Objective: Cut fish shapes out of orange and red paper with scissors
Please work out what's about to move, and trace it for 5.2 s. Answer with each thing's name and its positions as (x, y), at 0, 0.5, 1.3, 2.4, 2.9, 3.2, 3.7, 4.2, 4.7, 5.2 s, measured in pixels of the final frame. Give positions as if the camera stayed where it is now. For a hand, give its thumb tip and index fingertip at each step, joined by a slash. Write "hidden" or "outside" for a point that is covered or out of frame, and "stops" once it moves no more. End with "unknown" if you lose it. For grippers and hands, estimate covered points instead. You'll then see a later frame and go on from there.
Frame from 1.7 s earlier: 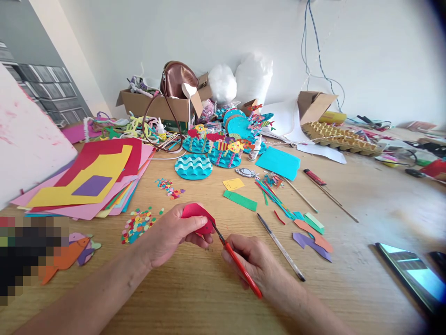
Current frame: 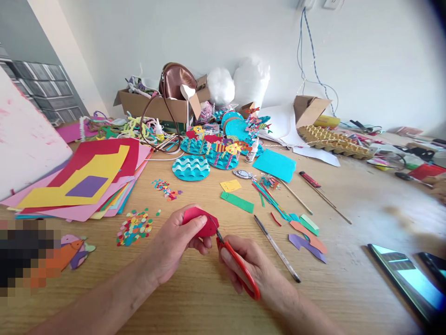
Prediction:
red paper fish cutout: (203, 221) (203, 221) (199, 222) (197, 226) (197, 229) (195, 230) (197, 219) (198, 220) stops
left hand: (210, 217)/(215, 225) (211, 217)/(215, 225) (207, 219)/(209, 227) (206, 226)/(206, 233) (207, 228)/(205, 237) (205, 229)/(204, 239) (206, 216)/(205, 227) stops
right hand: (216, 245)/(229, 269) (216, 245)/(231, 268) (217, 251)/(232, 270) (217, 254)/(234, 273) (215, 255)/(232, 273) (212, 259)/(233, 274) (216, 250)/(233, 271) stops

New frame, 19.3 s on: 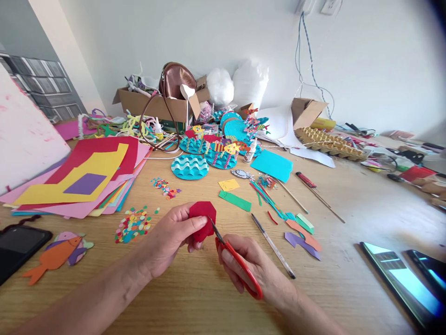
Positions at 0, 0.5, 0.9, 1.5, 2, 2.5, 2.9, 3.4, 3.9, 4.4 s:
red paper fish cutout: (202, 220) (203, 221) (204, 224) (205, 224) (206, 227) (209, 227) (211, 227) (212, 227) stops
left hand: (210, 217)/(209, 225) (206, 213)/(209, 219) (209, 216)/(210, 222) (208, 215)/(209, 222) (209, 217)/(210, 225) (211, 216)/(212, 226) (211, 218)/(215, 227) (212, 218)/(215, 227) (212, 218)/(215, 228) (213, 220)/(216, 232)

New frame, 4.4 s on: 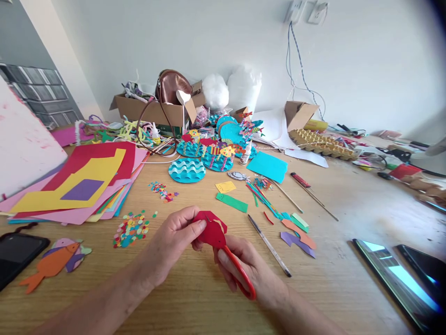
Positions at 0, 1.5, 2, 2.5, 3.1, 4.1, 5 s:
red paper fish cutout: (211, 230) (213, 232) (215, 235) (216, 237) (186, 221) (213, 222) (211, 228)
red-handled scissors: (235, 267) (235, 271) (236, 273) (236, 273) (240, 246) (244, 210) (241, 218)
left hand: (209, 222)/(212, 233) (210, 223)/(215, 234) (210, 225)/(215, 237) (211, 227)/(215, 239) (190, 219)/(190, 223) (216, 219)/(221, 224) (225, 224)/(220, 228)
right hand: (215, 246)/(220, 267) (214, 246)/(206, 262) (216, 247)/(202, 261) (216, 247)/(212, 269) (228, 229)/(230, 253) (223, 219)/(232, 211) (225, 220)/(231, 222)

